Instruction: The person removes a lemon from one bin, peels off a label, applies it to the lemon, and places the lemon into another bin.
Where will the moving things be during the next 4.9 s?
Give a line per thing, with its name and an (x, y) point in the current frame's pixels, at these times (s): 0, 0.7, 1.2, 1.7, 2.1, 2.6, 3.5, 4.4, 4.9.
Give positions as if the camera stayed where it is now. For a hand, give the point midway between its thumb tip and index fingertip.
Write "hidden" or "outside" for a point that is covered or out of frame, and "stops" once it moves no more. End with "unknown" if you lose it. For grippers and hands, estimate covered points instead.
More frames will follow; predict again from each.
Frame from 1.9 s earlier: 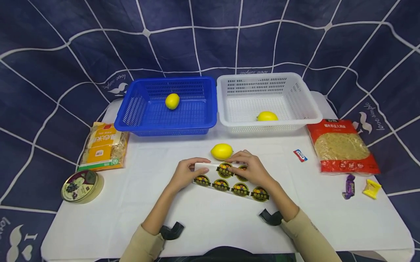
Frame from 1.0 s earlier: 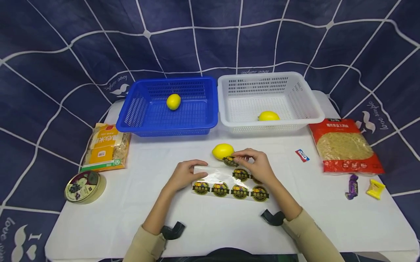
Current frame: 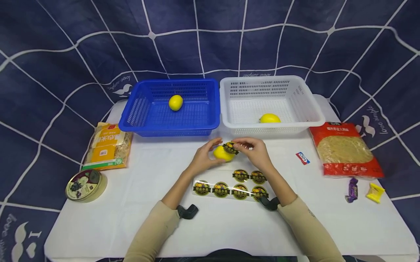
right hand: (232, 144) (227, 149) (225, 150) (224, 150) (224, 150) (224, 149) (224, 150) stops

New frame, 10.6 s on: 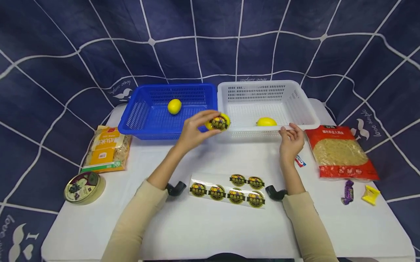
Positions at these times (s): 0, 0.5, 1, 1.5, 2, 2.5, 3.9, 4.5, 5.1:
yellow lemon: (218, 122) (251, 83) (251, 99) (248, 112) (249, 111) (255, 109) stops
round black and gold sticker: (219, 123) (256, 83) (253, 98) (251, 109) (251, 107) (258, 104) (255, 107) stops
left hand: (218, 123) (256, 80) (254, 95) (251, 107) (250, 106) (250, 105) (140, 118) (152, 128) (155, 129)
right hand: (287, 125) (288, 125) (287, 125) (287, 125) (287, 126) (286, 126) (287, 126) (289, 126) (251, 90)

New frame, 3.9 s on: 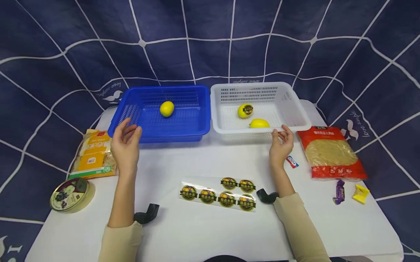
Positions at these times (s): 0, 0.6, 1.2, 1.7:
left hand: (130, 121) (144, 131) stops
right hand: (279, 127) (281, 128) (243, 92) (160, 56)

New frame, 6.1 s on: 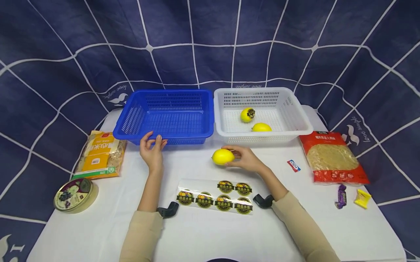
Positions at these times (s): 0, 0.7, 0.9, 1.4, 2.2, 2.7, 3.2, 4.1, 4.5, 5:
sheet of round stickers: (215, 196) (215, 196) (215, 196) (215, 196) (215, 196) (215, 196) (215, 196) (217, 193) (216, 190) (217, 186)
round black and gold sticker: (226, 187) (226, 187) (226, 187) (226, 187) (226, 187) (226, 187) (226, 187) (227, 184) (227, 182) (227, 177)
left hand: (151, 134) (152, 134) (152, 134) (152, 134) (150, 133) (158, 145) (204, 177) (207, 185) (208, 181) (208, 180)
right hand: (222, 158) (222, 160) (222, 160) (222, 160) (223, 157) (235, 158) (239, 177) (234, 186) (234, 181) (233, 172)

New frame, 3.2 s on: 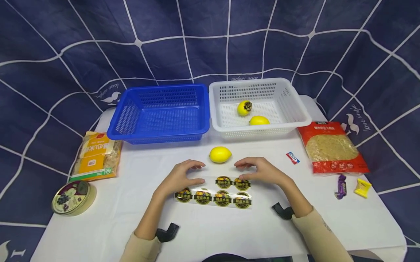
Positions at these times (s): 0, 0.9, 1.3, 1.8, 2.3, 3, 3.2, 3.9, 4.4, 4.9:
round black and gold sticker: (224, 182) (224, 182) (223, 180) (223, 175) (224, 176) (223, 178) (223, 179) (227, 160) (230, 155) (231, 151)
left hand: (201, 175) (204, 183) (205, 179) (205, 177) (206, 178) (206, 179) (206, 179) (203, 181) (201, 160) (214, 152)
right hand: (236, 174) (232, 182) (231, 178) (230, 169) (224, 170) (223, 176) (223, 177) (232, 161) (235, 153) (236, 148)

